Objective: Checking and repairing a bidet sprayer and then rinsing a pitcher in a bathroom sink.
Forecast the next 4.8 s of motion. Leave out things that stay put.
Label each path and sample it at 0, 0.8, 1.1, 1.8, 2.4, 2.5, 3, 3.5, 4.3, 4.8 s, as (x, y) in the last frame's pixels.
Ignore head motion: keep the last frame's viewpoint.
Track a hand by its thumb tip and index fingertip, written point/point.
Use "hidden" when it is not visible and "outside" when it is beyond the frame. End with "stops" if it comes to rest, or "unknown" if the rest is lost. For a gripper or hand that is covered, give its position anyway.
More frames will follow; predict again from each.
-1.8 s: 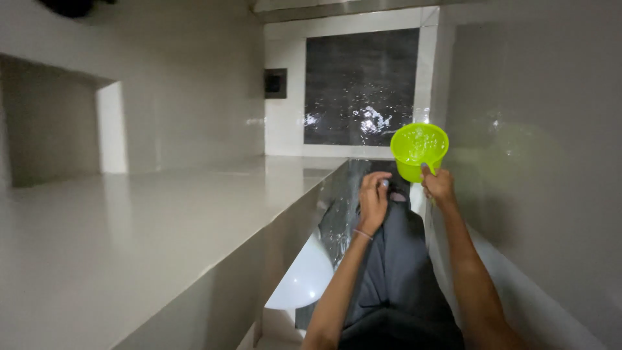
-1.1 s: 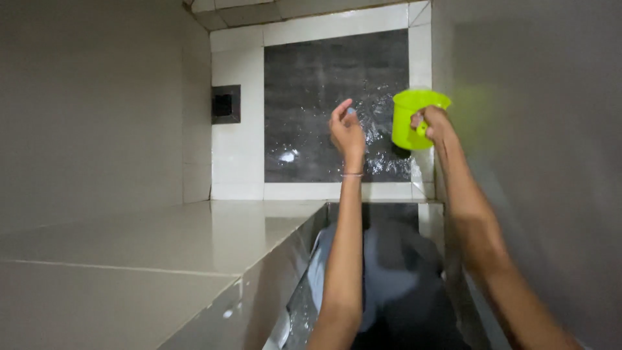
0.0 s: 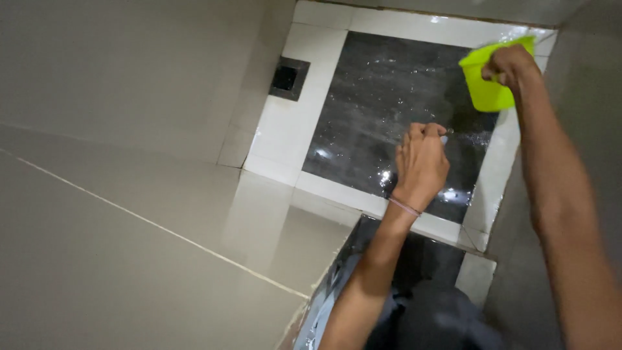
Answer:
lime green plastic pitcher: (494, 76) (462, 35) (470, 89) (286, 139) (348, 116) (350, 129) (346, 157) (469, 168) (466, 178) (466, 141)
left hand: (440, 145)/(440, 128) (433, 150)/(427, 128) (442, 141)/(438, 113) (372, 97)/(359, 87) (395, 88)/(380, 80) (399, 87)/(386, 79) (401, 92)/(398, 81) (439, 147)/(450, 141) (425, 166)/(424, 166) (413, 160)/(413, 160)
right hand: (491, 65)/(487, 65) (502, 4)/(497, 17) (483, 102)/(480, 111) (295, 179)/(294, 169) (377, 123)/(371, 118) (377, 131)/(372, 125) (386, 165)/(383, 157) (456, 195)/(460, 184) (470, 197)/(474, 195) (440, 157)/(465, 147)

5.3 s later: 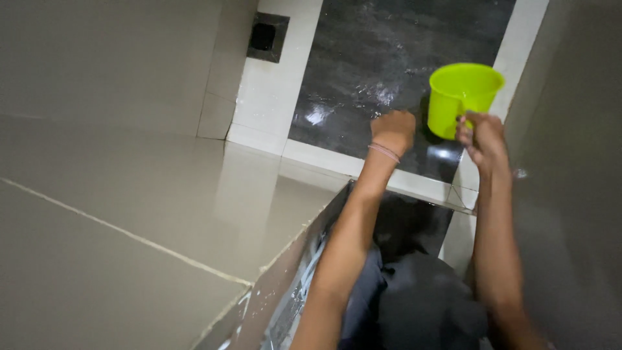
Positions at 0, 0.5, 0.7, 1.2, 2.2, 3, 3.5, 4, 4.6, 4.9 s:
lime green plastic pitcher: (462, 98) (483, 89) (481, 40) (488, 35) (453, 23) (451, 49) (483, 24) (619, 23) hidden hidden
left hand: (403, 131)/(405, 128) (414, 132)/(415, 128) (407, 133)/(406, 125) (409, 130)/(411, 128) (403, 112)/(396, 118) (429, 98)/(429, 119) (432, 90)/(437, 112) (614, 209)/(525, 181) unknown
right hand: (467, 116)/(464, 115) (445, 86)/(443, 88) (425, 64)/(444, 59) (475, 52)/(470, 51) (421, 82)/(427, 65) (429, 133)/(435, 106) (418, 126)/(439, 94) outside/(621, 287) unknown

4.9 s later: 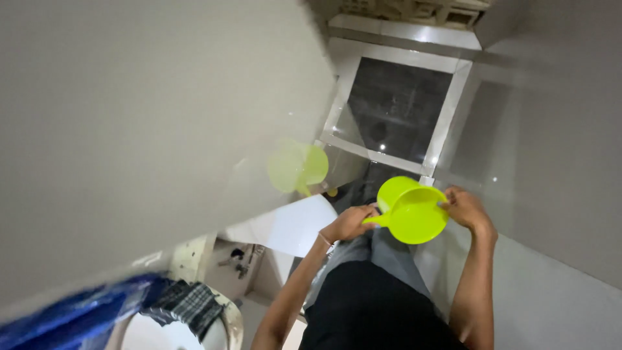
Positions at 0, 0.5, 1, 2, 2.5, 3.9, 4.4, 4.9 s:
lime green plastic pitcher: (412, 210) (359, 242) (265, 278) outside outside outside outside outside
left hand: (376, 226)/(377, 216) (330, 265)/(329, 261) (266, 323)/(270, 313) outside outside outside outside outside
right hand: (443, 201)/(445, 197) (381, 224)/(390, 218) (314, 246)/(321, 246) outside outside outside outside outside

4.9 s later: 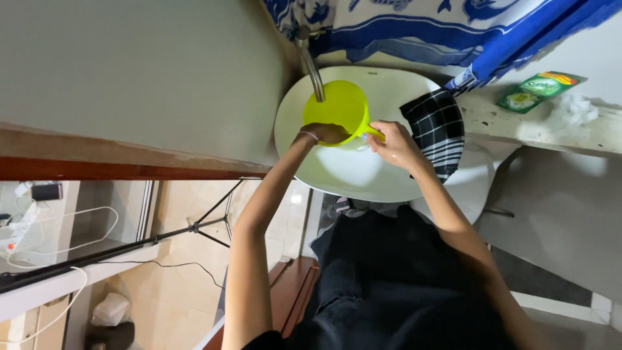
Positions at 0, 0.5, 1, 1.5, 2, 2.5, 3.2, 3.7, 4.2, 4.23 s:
lime green plastic pitcher: (337, 114) (340, 107) (335, 112) (327, 113) (330, 111) (333, 113) (327, 112) (334, 102) (356, 101) (357, 101)
left hand: (348, 134)/(345, 134) (328, 132)/(331, 129) (327, 135)/(330, 133) (320, 134)/(321, 137) (318, 138)/(321, 137) (316, 139)/(321, 130) (286, 129)/(284, 115) (346, 155)/(337, 147) (351, 137)/(343, 142) (352, 138)/(344, 141)
right hand: (366, 135)/(369, 138) (365, 131)/(362, 139) (324, 124)/(320, 123) (327, 139)/(333, 138) (325, 138)/(324, 135) (344, 95)/(355, 84) (352, 105)/(343, 104) (354, 107)/(354, 84) (379, 112)/(383, 72) (375, 111)/(377, 83)

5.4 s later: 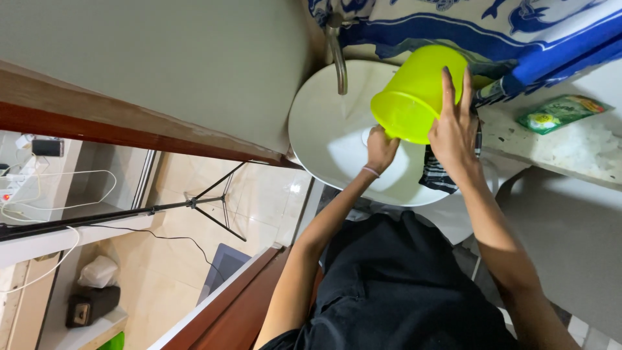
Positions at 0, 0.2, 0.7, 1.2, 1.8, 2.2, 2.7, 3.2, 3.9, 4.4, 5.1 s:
lime green plastic pitcher: (418, 94) (415, 88) (385, 105) (384, 112) (351, 122) (345, 116) (367, 122) (377, 105) (360, 113) (344, 122) (340, 126)
left hand: (402, 136)/(394, 132) (405, 128)/(396, 116) (408, 134)/(411, 110) (417, 159)/(423, 154) (400, 132)/(403, 126) (393, 119)/(402, 115) (400, 153)/(411, 150) (334, 112)/(351, 116) (328, 107)/(325, 102) (328, 119)/(314, 116) (323, 124)/(307, 119)
right hand: (438, 119)/(446, 69) (438, 119)/(432, 74) (416, 138)/(449, 102) (406, 126)/(405, 121) (370, 109)/(371, 119) (366, 138)/(361, 110) (398, 122)/(387, 101) (422, 113)/(402, 93) (402, 122)/(384, 101) (377, 121)/(363, 96) (366, 132)/(360, 122)

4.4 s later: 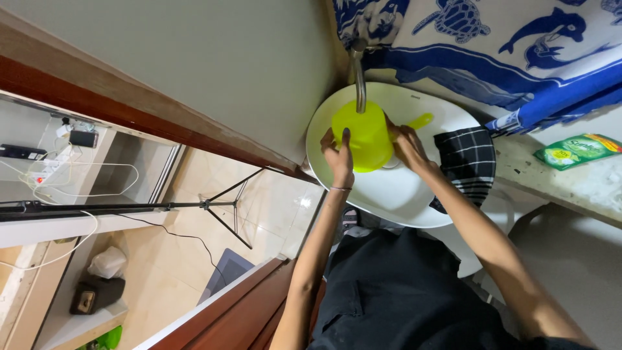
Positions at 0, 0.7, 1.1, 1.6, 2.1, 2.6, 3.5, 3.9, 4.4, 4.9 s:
lime green plastic pitcher: (363, 135) (358, 139) (369, 130) (376, 130) (376, 130) (387, 127) (405, 110) (425, 115) (431, 117) (472, 137)
left hand: (347, 131)/(334, 127) (342, 135)/(327, 129) (342, 119)/(338, 107) (348, 118)/(352, 107) (353, 122)/(347, 111) (353, 121)/(352, 113) (354, 127)/(363, 120) (373, 128)/(381, 116) (377, 143)/(382, 135) (410, 178)/(419, 173)
right hand: (395, 137)/(383, 112) (382, 148)/(378, 138) (402, 154)/(390, 133) (394, 161)/(401, 141) (392, 162)/(393, 155) (378, 160)/(387, 151) (408, 143)/(406, 134) (426, 156)/(424, 151) (429, 163)/(429, 154) (426, 178)/(452, 175)

